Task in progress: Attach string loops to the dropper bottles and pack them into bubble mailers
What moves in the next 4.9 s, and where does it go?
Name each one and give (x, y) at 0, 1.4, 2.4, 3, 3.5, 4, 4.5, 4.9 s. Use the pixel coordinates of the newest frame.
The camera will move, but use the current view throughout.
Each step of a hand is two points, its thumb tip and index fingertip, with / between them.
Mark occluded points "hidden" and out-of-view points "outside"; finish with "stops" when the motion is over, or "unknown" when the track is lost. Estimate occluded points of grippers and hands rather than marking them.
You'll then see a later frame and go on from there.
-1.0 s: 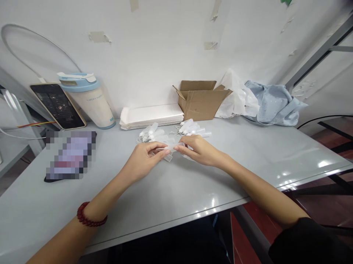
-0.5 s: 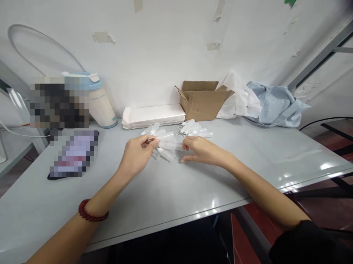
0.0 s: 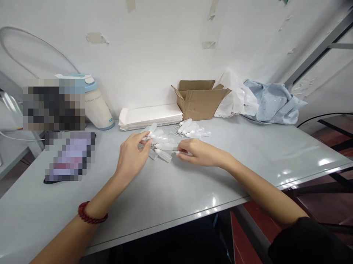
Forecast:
small translucent dropper bottle: (183, 153) (182, 151) (183, 153) (183, 155) (181, 157) (160, 134) (163, 135) hidden
left hand: (150, 141)/(151, 132) (172, 153)/(170, 160) (174, 159)/(173, 163) (176, 159)/(176, 164) (175, 161)/(174, 167) (150, 136)/(151, 139) (156, 142)/(156, 137) (160, 145)/(160, 141)
right hand: (179, 155)/(182, 158) (177, 152)/(182, 158) (178, 157)/(184, 163) (178, 158)/(177, 158) (176, 161)/(178, 161) (187, 136)/(190, 134) (195, 144)/(193, 139) (190, 146)/(194, 147)

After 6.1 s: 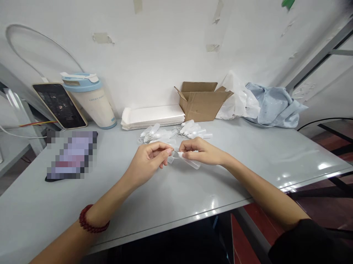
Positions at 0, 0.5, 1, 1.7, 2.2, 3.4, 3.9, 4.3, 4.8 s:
small translucent dropper bottle: (190, 161) (190, 161) (187, 154) (186, 154) (187, 154) (163, 136) (165, 136) (165, 136) hidden
left hand: (174, 150)/(174, 154) (174, 152)/(175, 155) (173, 151)/(174, 155) (175, 154)/(174, 163) (175, 152)/(176, 156) (152, 136)/(151, 134) (155, 139)/(155, 137) (155, 139)/(156, 138) (166, 141)/(168, 146)
right hand: (183, 156)/(184, 158) (183, 157)/(185, 160) (179, 152)/(179, 155) (180, 156)/(178, 153) (181, 155)/(179, 152) (189, 135)/(183, 125) (190, 135)/(183, 130) (189, 129)/(184, 127) (186, 131)/(181, 133)

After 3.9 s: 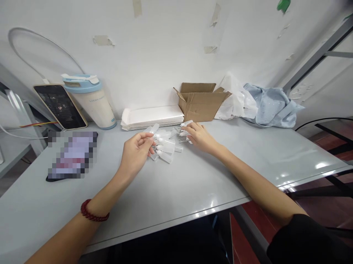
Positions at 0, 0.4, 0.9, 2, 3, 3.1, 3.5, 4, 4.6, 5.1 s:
small translucent dropper bottle: (186, 133) (187, 129) (181, 134) (178, 138) (177, 139) (177, 139) (177, 139) (177, 140) (176, 146) (176, 146)
left hand: (154, 139)/(155, 137) (155, 139)/(156, 138) (165, 141)/(167, 146) (164, 142)/(166, 148) (165, 143)/(165, 150) (165, 142)/(165, 150) (165, 142)/(165, 150) (164, 142)/(165, 147) (165, 143)/(165, 151) (166, 145)/(165, 154)
right hand: (189, 135)/(182, 130) (188, 129)/(183, 127) (184, 131)/(180, 133) (182, 135)/(178, 136) (181, 136)/(178, 139) (181, 137)/(178, 138) (181, 137)/(178, 139) (179, 139)/(177, 140) (174, 150)/(172, 147) (174, 149)/(172, 146)

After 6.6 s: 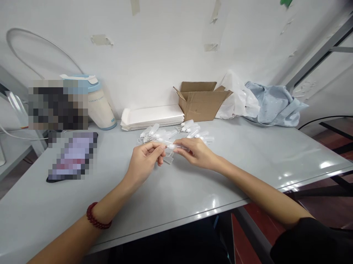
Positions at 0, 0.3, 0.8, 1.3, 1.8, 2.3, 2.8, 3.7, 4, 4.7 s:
small translucent dropper bottle: (176, 147) (177, 148) (177, 148) (178, 149) (177, 149) (168, 140) (170, 145) (173, 147) stops
left hand: (166, 146)/(166, 154) (167, 148)/(166, 157) (168, 147)/(167, 156) (167, 147)/(165, 155) (168, 149)/(166, 155) (158, 139)/(157, 142) (161, 145)/(160, 146) (152, 140)/(151, 139) stops
right hand: (175, 151)/(173, 148) (175, 151)/(174, 149) (176, 151)/(174, 149) (175, 152)/(174, 149) (175, 153)/(175, 149) (178, 154)/(178, 146) (182, 151)/(182, 148) (190, 138)/(186, 133) (198, 137)/(189, 134) (191, 139)/(185, 136)

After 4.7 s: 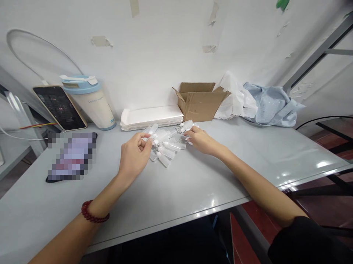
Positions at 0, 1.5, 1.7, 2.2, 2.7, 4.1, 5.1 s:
small translucent dropper bottle: (191, 135) (186, 144) (184, 146) stops
left hand: (153, 140)/(152, 139) (170, 152)/(169, 159) (170, 149)/(167, 158) (170, 149)/(169, 159) (170, 148)/(169, 157) (172, 149)/(170, 158) (173, 151)/(172, 162)
right hand: (190, 139)/(184, 136) (182, 134)/(179, 137) (179, 138)/(178, 139) (178, 139)/(178, 143) (178, 139)/(178, 143) (178, 135)/(180, 141) (177, 139)/(179, 144)

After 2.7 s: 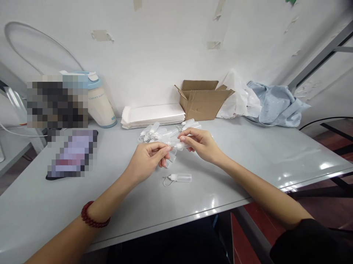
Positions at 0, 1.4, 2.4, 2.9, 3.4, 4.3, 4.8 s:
small translucent dropper bottle: (184, 145) (185, 144) (184, 147) (184, 147) (184, 150) (179, 168) (178, 170)
left hand: (172, 147)/(171, 156) (174, 148)/(172, 158) (175, 150)/(174, 161) (174, 150)/(173, 161) (175, 152)/(174, 161) (169, 167)/(157, 176) (164, 155)/(150, 164)
right hand: (180, 137)/(180, 142) (181, 134)/(183, 140) (179, 137)/(181, 144) (180, 137)/(182, 143) (178, 140)/(180, 147) (188, 137)/(187, 135) (189, 140)/(188, 137)

